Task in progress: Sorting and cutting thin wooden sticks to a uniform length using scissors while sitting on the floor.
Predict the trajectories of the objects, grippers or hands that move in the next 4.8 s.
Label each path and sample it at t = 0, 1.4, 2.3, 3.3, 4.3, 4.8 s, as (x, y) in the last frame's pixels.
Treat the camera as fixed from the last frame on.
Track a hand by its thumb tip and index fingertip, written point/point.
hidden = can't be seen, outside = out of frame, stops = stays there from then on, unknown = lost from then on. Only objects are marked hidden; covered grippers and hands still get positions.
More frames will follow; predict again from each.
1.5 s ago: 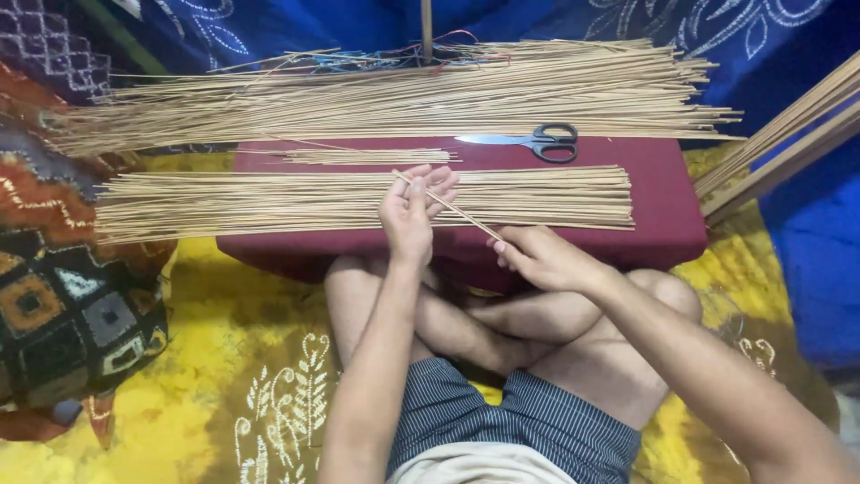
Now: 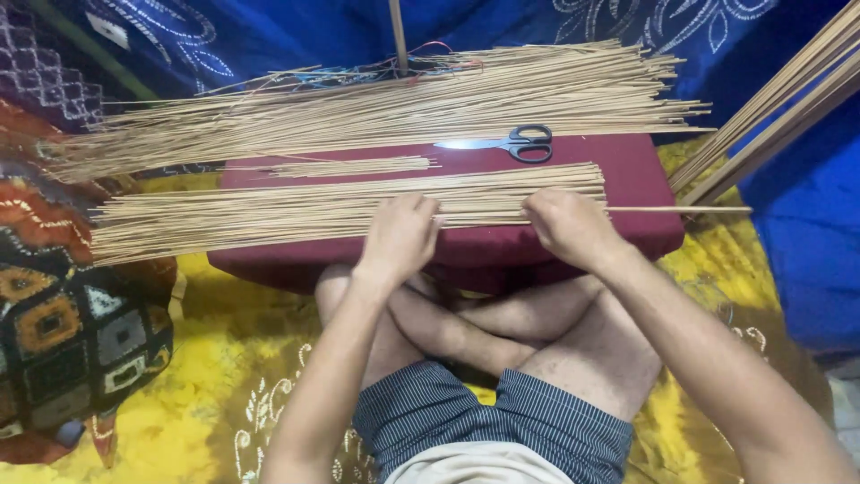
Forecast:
thin wooden sticks: (517, 210) (393, 191) (388, 194) hidden hidden hidden
left hand: (435, 222)/(436, 210) (464, 184)/(473, 186) (464, 191)/(459, 188) (453, 196)/(443, 174) (315, 184)/(317, 175) (313, 182)/(316, 178)
right hand: (533, 214)/(533, 216) (616, 184)/(615, 173) (610, 186)/(611, 176) (572, 208)/(606, 172) (362, 165)/(366, 159) (355, 162)/(360, 159)

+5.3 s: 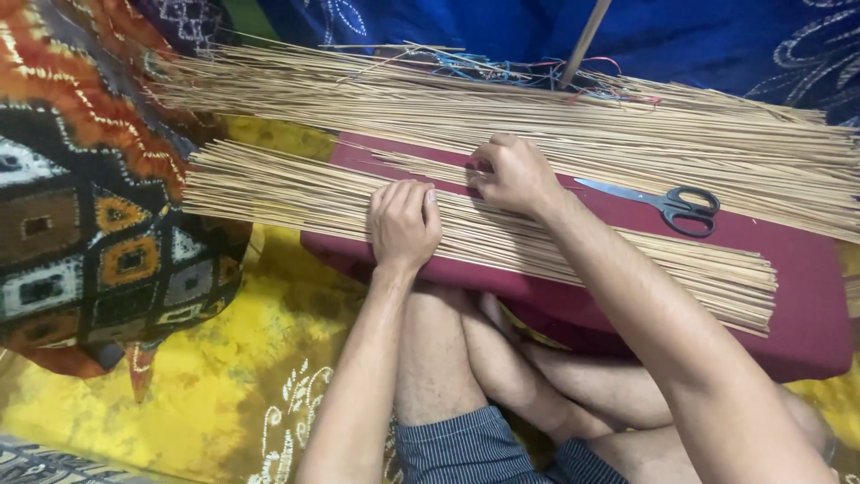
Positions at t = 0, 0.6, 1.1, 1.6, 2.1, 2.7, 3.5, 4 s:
long thin wooden stick: hidden hidden (522, 142) (520, 146) (554, 152) (587, 261) (528, 259) (468, 246)
left hand: (429, 192)/(432, 189) (432, 192)/(433, 192) (434, 192)/(434, 191) (433, 193)/(434, 193) (432, 195)/(434, 195) (570, 261)/(569, 259) (614, 287)/(618, 284) (551, 250)/(551, 247)
right hand: (478, 183)/(479, 167) (482, 178)/(484, 163) (523, 151)/(530, 141) (520, 162)/(524, 158) (551, 163)/(557, 161) (620, 280)/(623, 268) (656, 308)/(651, 296) (771, 320)/(766, 310)

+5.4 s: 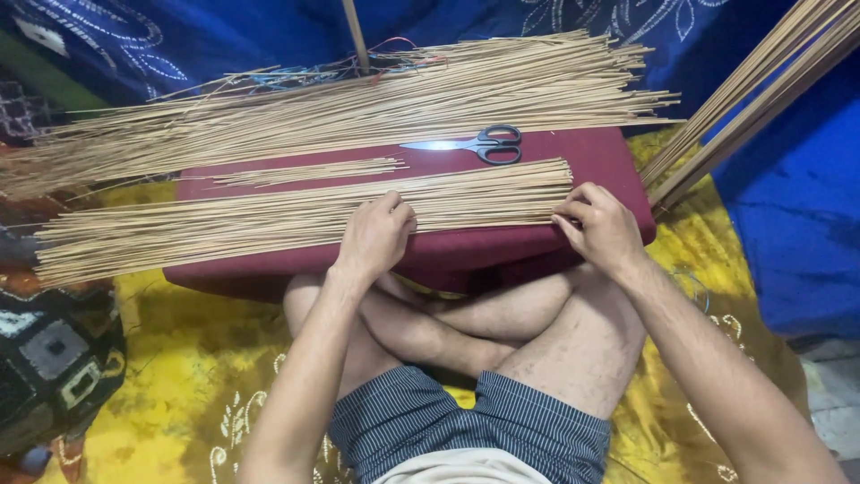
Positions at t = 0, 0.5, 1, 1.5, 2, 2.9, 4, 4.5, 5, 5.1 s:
long thin wooden stick: (322, 237) (322, 235) (341, 231) (341, 239) (338, 243) (382, 231) (471, 230) (463, 239) (472, 241) (470, 244)
left hand: (409, 225)/(406, 221) (402, 220)/(401, 213) (411, 221)/(412, 223) (419, 226)/(418, 231) (427, 231)/(426, 238) (428, 227)/(427, 233) (402, 233)/(412, 220) (412, 232)/(421, 227) (388, 209)/(386, 191) (387, 201)/(385, 180)
right hand: (559, 220)/(559, 213) (562, 218)/(558, 212) (581, 192)/(595, 175) (583, 196)/(609, 172) (577, 199)/(610, 161) (509, 235)/(504, 217) (527, 244)/(521, 244) (485, 250)/(475, 248) (491, 243)/(479, 253) (491, 249)/(478, 257)

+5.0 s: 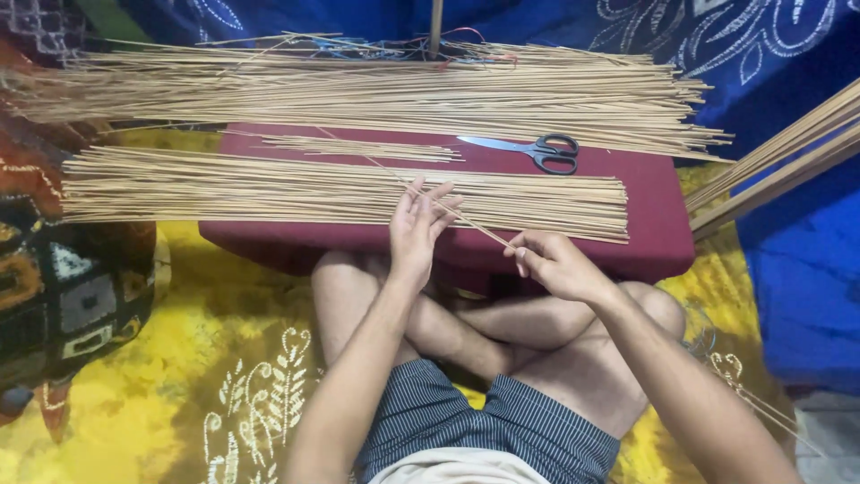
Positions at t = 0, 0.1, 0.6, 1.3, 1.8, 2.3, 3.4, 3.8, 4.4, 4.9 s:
black-handled scissors: (527, 149) (527, 149) (524, 150) (527, 169) (477, 176) (471, 178) (474, 186) (494, 161) (514, 142) (508, 135)
long thin wooden stick: (504, 243) (501, 246) (481, 237) (478, 233) (475, 234) (476, 235) (474, 243) (543, 325) (543, 318) (523, 240)
left hand: (424, 198)/(423, 178) (425, 189)/(424, 167) (440, 196)/(448, 188) (447, 193)/(458, 184) (448, 196)/(460, 187) (450, 196)/(463, 189) (455, 202)/(468, 196) (453, 203)/(467, 196) (448, 198)/(461, 192) (380, 140)/(391, 129)
right hand: (523, 248)/(508, 256) (521, 254)/(506, 260) (556, 164)/(556, 153) (539, 209)/(564, 185) (505, 191)/(527, 181) (508, 183)/(519, 173) (504, 200)/(525, 179) (510, 181)/(527, 162) (540, 151)/(548, 140) (525, 235)/(515, 249)

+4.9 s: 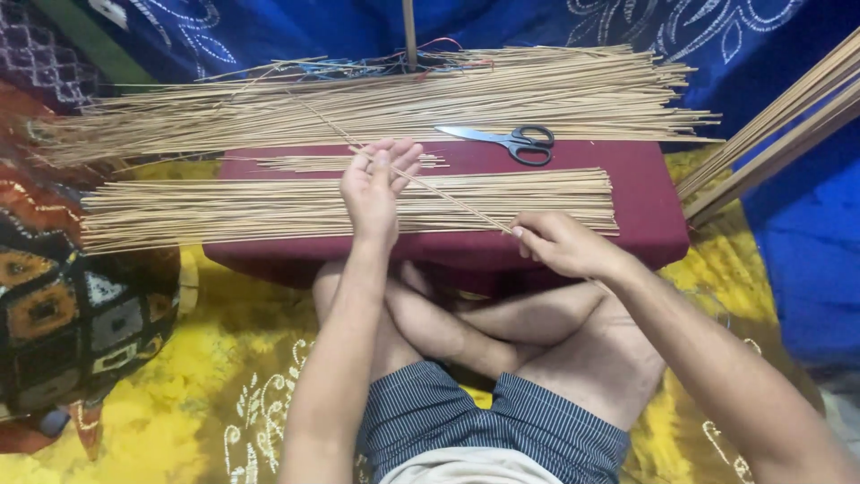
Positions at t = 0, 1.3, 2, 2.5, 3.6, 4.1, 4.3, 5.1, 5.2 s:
long thin wooden stick: (524, 238) (508, 212) (377, 209) (372, 201) hidden hidden hidden hidden hidden
left hand: (378, 153)/(387, 141) (404, 214)/(402, 211) (419, 208)/(425, 207) (420, 199)/(425, 202) (455, 227)/(443, 175) stops
right hand: (525, 233)/(517, 248) (565, 217)/(562, 214) (613, 202)/(606, 198) (617, 196)/(614, 186) (612, 236)/(611, 187) (622, 229)/(618, 191) stops

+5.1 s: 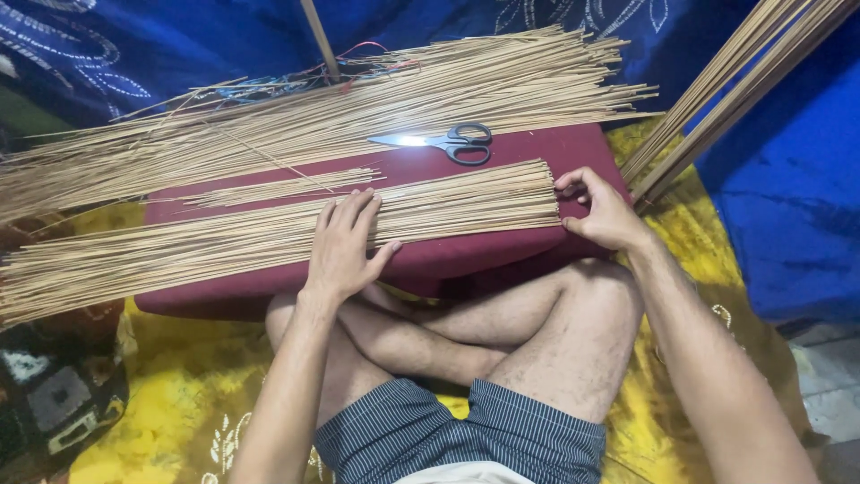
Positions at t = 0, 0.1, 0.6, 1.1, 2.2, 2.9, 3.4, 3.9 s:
short wooden stick offcut: (277, 163) (277, 163) (277, 163) (277, 163) (300, 180) hidden hidden hidden
long thin wooden stick: hidden hidden hidden hidden hidden (348, 102) (341, 126) (394, 211)
left hand: (400, 245)/(380, 198) (400, 246)/(380, 199) (401, 246)/(381, 199) (309, 221)/(286, 201) (302, 222)/(298, 214) (308, 225)/(307, 220) (301, 213)/(304, 208) (363, 220)/(365, 218)
right hand: (567, 225)/(563, 189) (568, 223)/(563, 186) (574, 212)/(574, 172) (403, 197)/(402, 191) (362, 151)/(365, 147) (351, 125)/(350, 119) (352, 137)/(349, 133) (447, 213)/(437, 203)

